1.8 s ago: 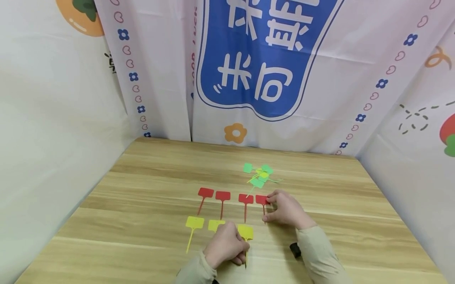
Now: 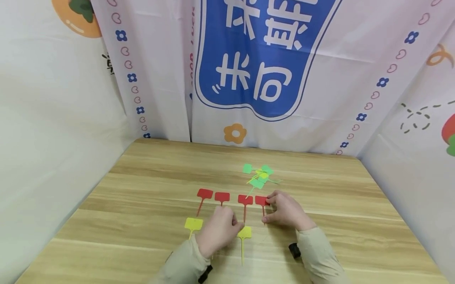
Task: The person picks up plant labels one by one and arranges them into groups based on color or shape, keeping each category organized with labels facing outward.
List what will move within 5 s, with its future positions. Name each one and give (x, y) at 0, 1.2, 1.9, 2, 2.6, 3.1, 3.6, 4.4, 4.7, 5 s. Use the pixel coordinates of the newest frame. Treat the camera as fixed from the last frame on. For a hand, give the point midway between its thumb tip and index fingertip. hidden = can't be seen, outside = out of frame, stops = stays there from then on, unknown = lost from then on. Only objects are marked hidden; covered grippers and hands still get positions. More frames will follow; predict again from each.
left hand: (233, 228) (235, 179) (242, 178) (242, 179) (241, 178) (242, 178) (241, 176) (239, 177) (239, 176) (241, 174)

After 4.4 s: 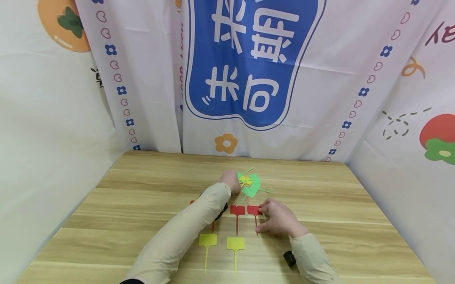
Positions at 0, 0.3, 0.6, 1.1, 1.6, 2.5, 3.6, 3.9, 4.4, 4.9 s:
yellow plant label: (246, 181) (245, 181) (248, 178) (247, 176) (248, 182) (253, 232) (255, 248) stops
left hand: (231, 186) (231, 185) (233, 182) (233, 187) (238, 196) (249, 251) (253, 272) (252, 270) (233, 237) (184, 201)

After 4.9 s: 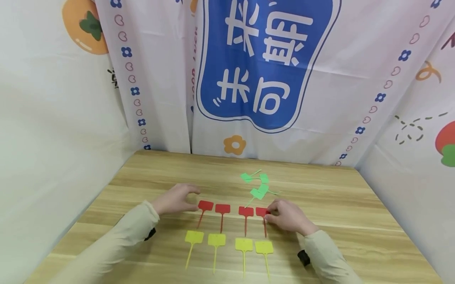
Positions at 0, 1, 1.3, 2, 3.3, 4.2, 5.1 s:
left hand: (194, 201) (201, 207) (201, 206) (202, 207) (199, 208) stops
right hand: (259, 216) (261, 207) (260, 204) (254, 179) (254, 176) (249, 176) (249, 179)

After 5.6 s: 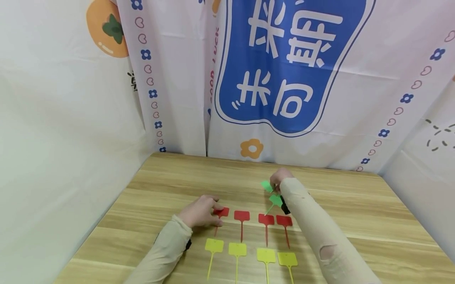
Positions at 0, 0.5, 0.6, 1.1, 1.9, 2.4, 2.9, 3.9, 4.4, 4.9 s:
green plant label: hidden hidden hidden (277, 176) (267, 172) (241, 175) (228, 182) (224, 184) (222, 185) (225, 187)
right hand: (268, 186) (271, 185) (272, 185) (277, 183) (264, 181) (238, 186) (223, 191) (218, 194) (217, 195) (228, 188)

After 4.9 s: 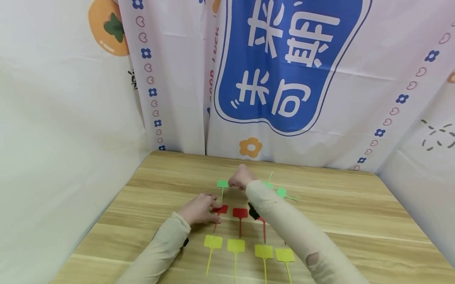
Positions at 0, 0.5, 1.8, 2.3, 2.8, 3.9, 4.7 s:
green plant label: (282, 192) (282, 192) (282, 192) (285, 191) (287, 189) (248, 178) (242, 183)
right hand: (227, 186) (270, 178) (295, 198) (297, 198) (300, 196) (248, 189) (238, 192)

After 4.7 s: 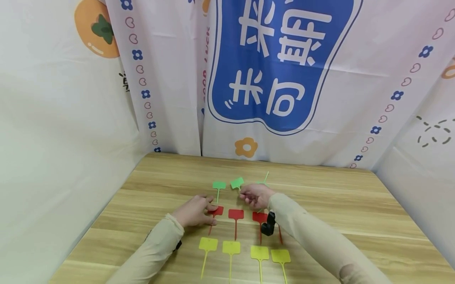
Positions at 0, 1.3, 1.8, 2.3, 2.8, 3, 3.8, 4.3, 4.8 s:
green plant label: (273, 201) (273, 201) (273, 201) (273, 201) (273, 201) (273, 201) (264, 208) (266, 199) (267, 192)
right hand: (233, 193) (227, 196) (232, 193) (244, 186) (256, 183) (260, 183) (260, 205) (258, 207) (264, 200)

